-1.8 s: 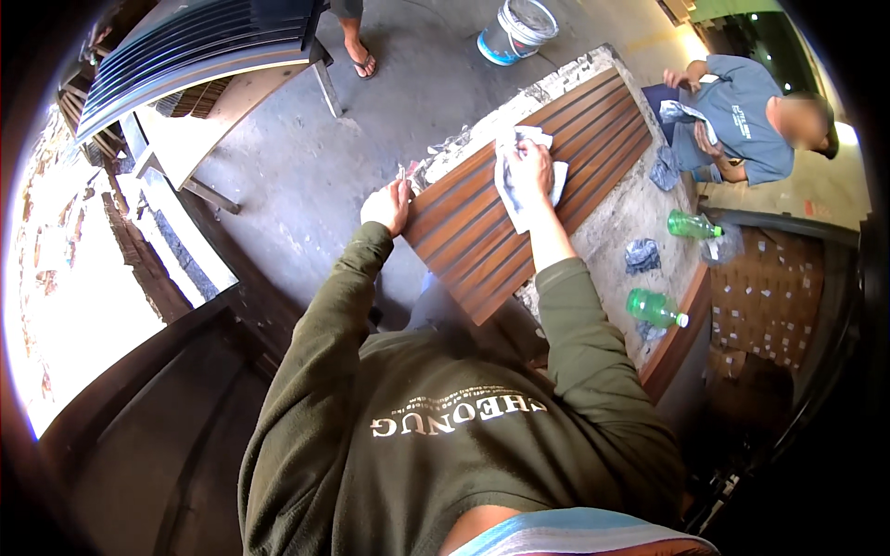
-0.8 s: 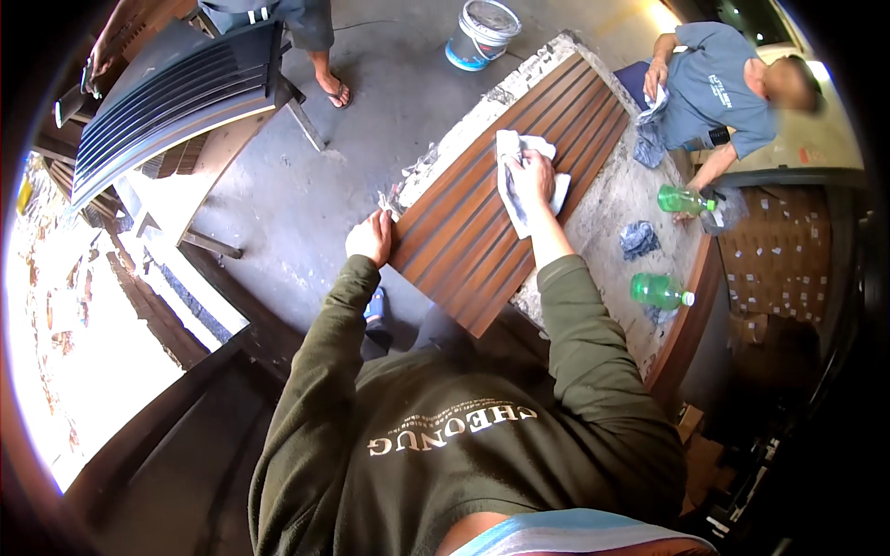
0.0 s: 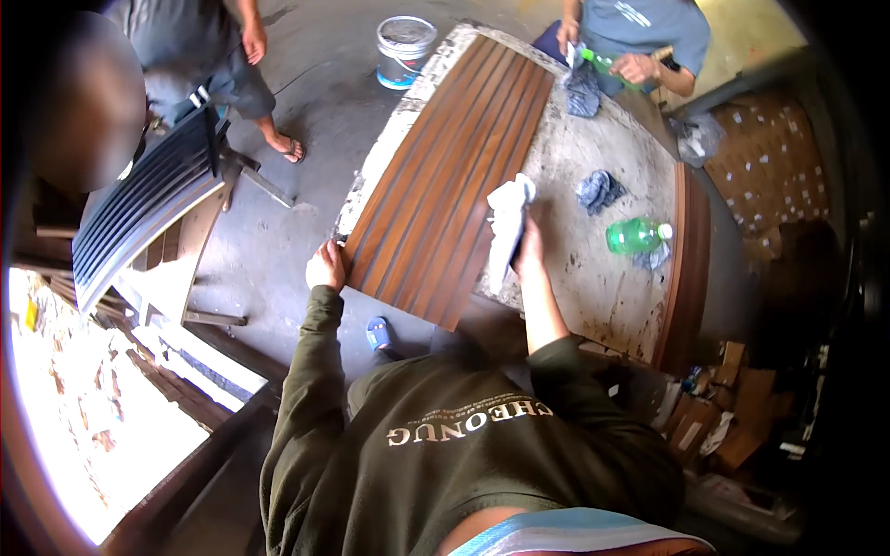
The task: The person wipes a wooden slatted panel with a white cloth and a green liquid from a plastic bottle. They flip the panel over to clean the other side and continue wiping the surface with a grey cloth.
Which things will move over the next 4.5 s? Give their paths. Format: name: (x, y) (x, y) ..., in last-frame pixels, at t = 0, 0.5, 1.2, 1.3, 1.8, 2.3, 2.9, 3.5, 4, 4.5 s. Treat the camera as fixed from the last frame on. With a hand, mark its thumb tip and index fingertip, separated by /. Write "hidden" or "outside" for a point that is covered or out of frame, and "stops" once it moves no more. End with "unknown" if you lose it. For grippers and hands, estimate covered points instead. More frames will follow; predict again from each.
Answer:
brown wooden slatted panel: (448, 174) (482, 125) (482, 125) (482, 125) (482, 125) (482, 125) (482, 125) (482, 125) (482, 125) (448, 158)
white cloth with grey stains: (509, 222) (611, 304) (651, 297) (644, 282) (618, 245) (622, 253) (653, 290) (579, 222) (441, 225) (356, 213)
green plastic bottle with white cap: (636, 236) (636, 236) (625, 231) (621, 247) (558, 273) (593, 278) (638, 228) (628, 234) stops
left hand: (331, 242)/(330, 246) (530, 221)/(538, 200) (616, 219)/(615, 195) (616, 230)/(611, 212) (565, 243)/(556, 255) (600, 257)/(584, 263) (625, 238)/(632, 201) (544, 272)/(539, 254) (391, 318)/(386, 302) (427, 308)/(417, 298)
right hand: (524, 203)/(501, 203) (634, 281)/(621, 275) (669, 305)/(662, 287) (662, 291)/(654, 272) (643, 256)/(629, 234) (646, 271)/(631, 244) (676, 311)/(663, 276) (630, 222)/(592, 198) (448, 242)/(436, 243) (387, 256)/(350, 235)

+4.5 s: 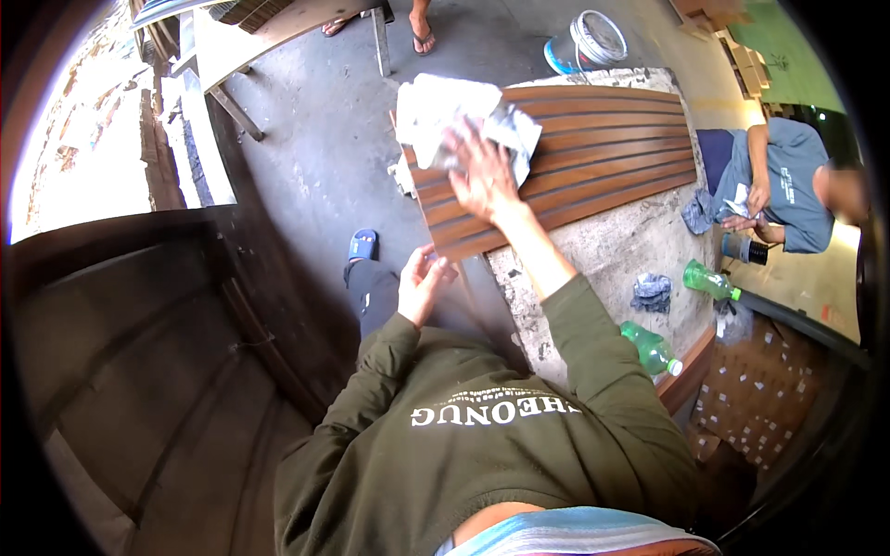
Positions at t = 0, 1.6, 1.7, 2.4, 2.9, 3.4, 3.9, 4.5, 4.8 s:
brown wooden slatted panel: (573, 156) (554, 174) (557, 175) (586, 170) (554, 187) (565, 165) (571, 168) (555, 165) (551, 160)
white cloth with grey stains: (462, 122) (591, 123) (598, 137) (453, 124) (595, 136) (553, 196) (535, 101) (601, 130) (446, 223)
left hand: (443, 261)/(441, 244) (452, 261)/(453, 245) (453, 259)/(454, 244) (456, 267)/(450, 258) (460, 283)/(440, 280) (423, 131)/(417, 123) (441, 124)/(438, 114) (446, 117)/(441, 113) (447, 115)/(438, 117)
right hand: (452, 184)/(440, 136) (565, 144)/(574, 143) (563, 149)/(579, 144) (435, 162)/(447, 118) (563, 139)/(590, 127) (529, 240)/(556, 211) (518, 127)/(530, 110) (578, 163)/(592, 146) (452, 249)/(460, 231)

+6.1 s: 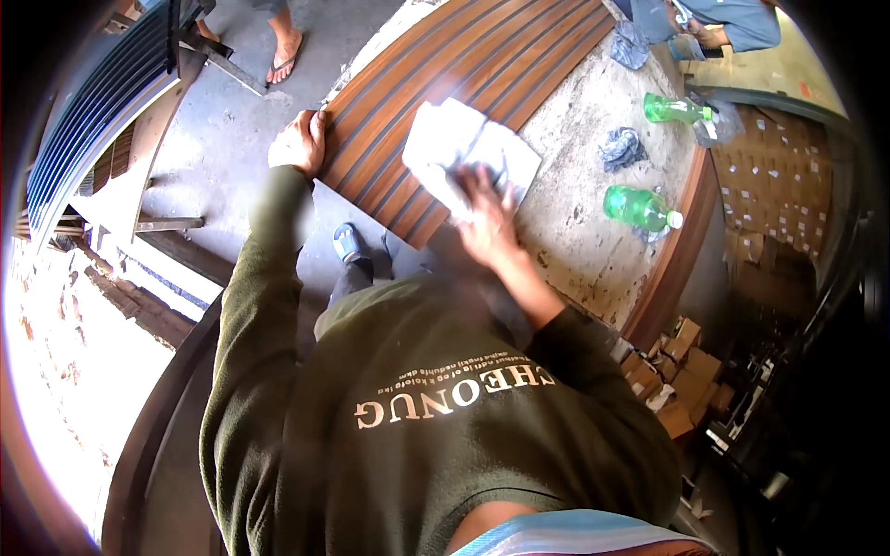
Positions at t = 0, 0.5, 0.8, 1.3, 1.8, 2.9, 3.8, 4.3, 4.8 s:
brown wooden slatted panel: (466, 95) (455, 105) (456, 94) (452, 86) (493, 62) (472, 52) (472, 44) (555, 49) (553, 97)
white cloth with grey stains: (467, 156) (431, 199) (458, 168) (423, 182) (441, 155) outside (464, 58) (438, 47) (423, 80)
left hand: (322, 113)/(315, 120) (323, 110)/(316, 116) (323, 109)/(316, 115) (319, 116)/(314, 122) (328, 124)/(315, 106) (307, 162)/(289, 164) (336, 116)/(305, 126) (323, 157)/(298, 155) (330, 216)/(296, 232)
right hand: (461, 221)/(448, 182) (442, 247)/(422, 215) (439, 221)/(446, 174) (388, 188)/(411, 137) (402, 156)/(431, 109) outside (436, 78)/(437, 56) (364, 73)/(342, 25) (388, 142)/(353, 87)

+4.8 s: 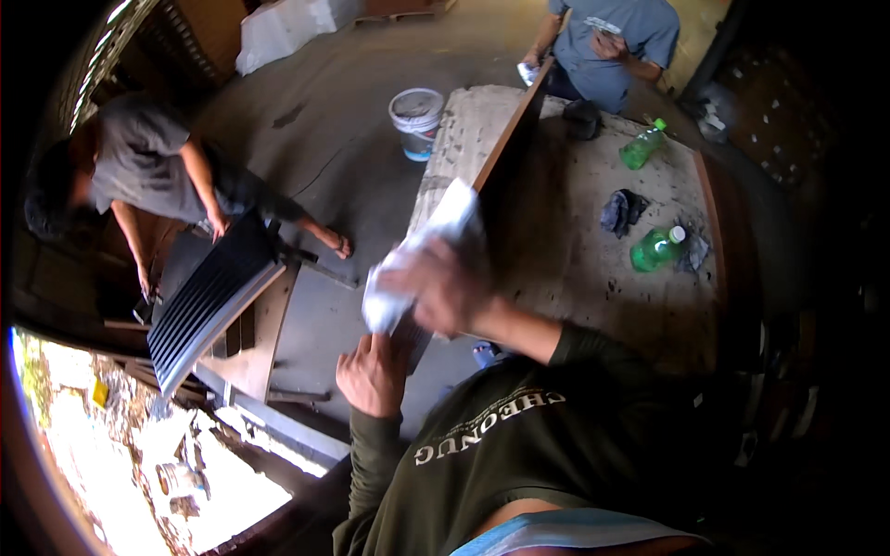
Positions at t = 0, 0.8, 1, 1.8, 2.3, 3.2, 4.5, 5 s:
brown wooden slatted panel: (489, 222) (465, 210) (483, 225) (537, 194) (539, 202) (140, 276) (464, 282) (469, 268)
white cloth with grey stains: (426, 250) (471, 79) (484, 85) (515, 112) (519, 124) (470, 29) (459, 227) (549, 158)
left hand: (406, 342)/(387, 353) (406, 363)/(386, 364) (436, 329)/(418, 328) (500, 260)/(491, 218) (508, 278)/(504, 222) (217, 427)/(168, 422) (432, 277)/(426, 265) (440, 271)/(432, 255)
right hand: (424, 291)/(391, 267) (495, 76)/(492, 83) (497, 92)/(494, 98) (541, 150)/(537, 154) (563, 124)/(560, 125) (461, 81)/(466, 76) (486, 244)/(461, 234) (525, 185)/(528, 164)

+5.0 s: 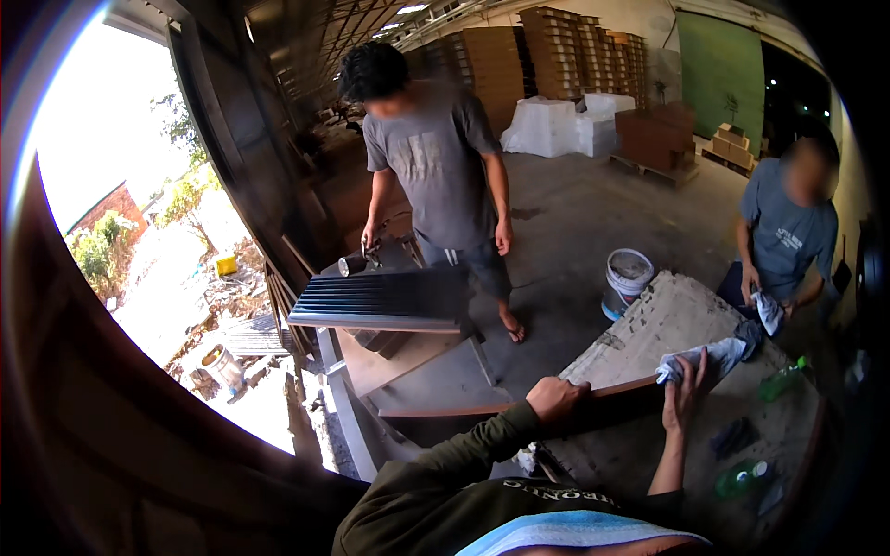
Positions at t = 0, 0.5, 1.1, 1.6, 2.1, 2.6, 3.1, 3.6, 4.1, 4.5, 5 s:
brown wooden slatted panel: (598, 414) (599, 425) (605, 424) (617, 422) (634, 407) (618, 422) (662, 292) hidden hidden hidden hidden
white cloth with grey stains: (702, 361) (749, 345) (733, 337) (717, 355) (686, 372) (680, 358) (602, 509) outside hidden hidden outside
left hand: (578, 403)/(580, 388) (576, 407)/(581, 397) (577, 407)/(580, 397) (586, 404)/(590, 394) (602, 404)/(607, 393) (583, 438)/(587, 422) (554, 416)/(552, 351) outside/(699, 546) outside (741, 552)/(741, 540) outside/(755, 534)
right hand: (675, 375)/(686, 359) (746, 345)/(756, 331) (754, 352)/(758, 345) (743, 362)/(742, 358) (704, 370)/(705, 364) (663, 395)/(668, 386) (602, 506)/(614, 501) outside unknown

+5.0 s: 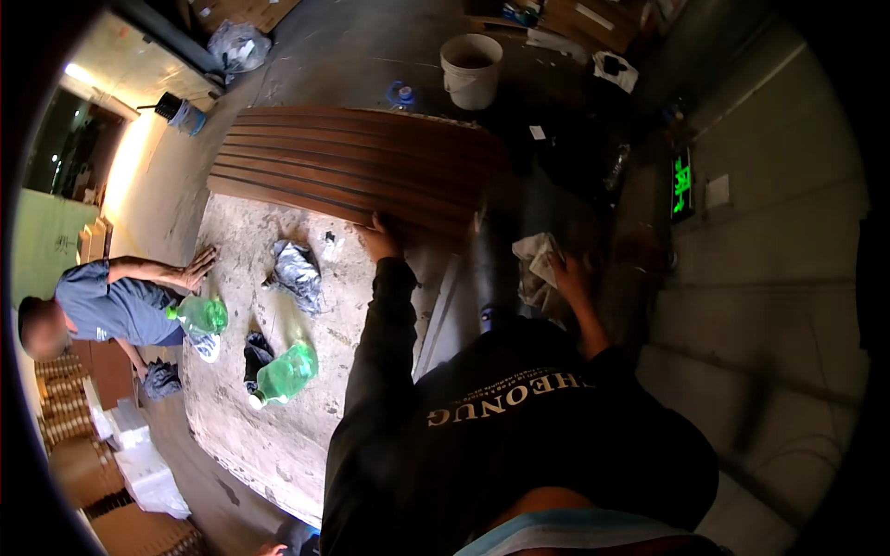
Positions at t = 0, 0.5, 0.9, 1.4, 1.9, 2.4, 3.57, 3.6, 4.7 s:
brown wooden slatted panel: (355, 167) (254, 254) stops
white cloth with grey stains: (540, 270) (490, 325) (434, 376) (395, 514) (366, 528) (321, 418) (334, 437) (332, 438) (329, 445)
left hand: (375, 212)/(350, 218) (430, 352)/(443, 349) (434, 403)/(426, 396) (407, 504)/(392, 497) (394, 537)/(387, 528) (343, 516)/(352, 514) (345, 527)/(360, 525) (344, 526)/(359, 524) (346, 527)/(368, 524)
right hand: (548, 255)/(553, 256) (492, 294)/(495, 301) (416, 352)/(425, 353) (367, 516)/(379, 502) (342, 527)/(350, 520) (306, 414)/(308, 403) (326, 433)/(320, 417) (325, 432)/(320, 418) (319, 437)/(320, 426)

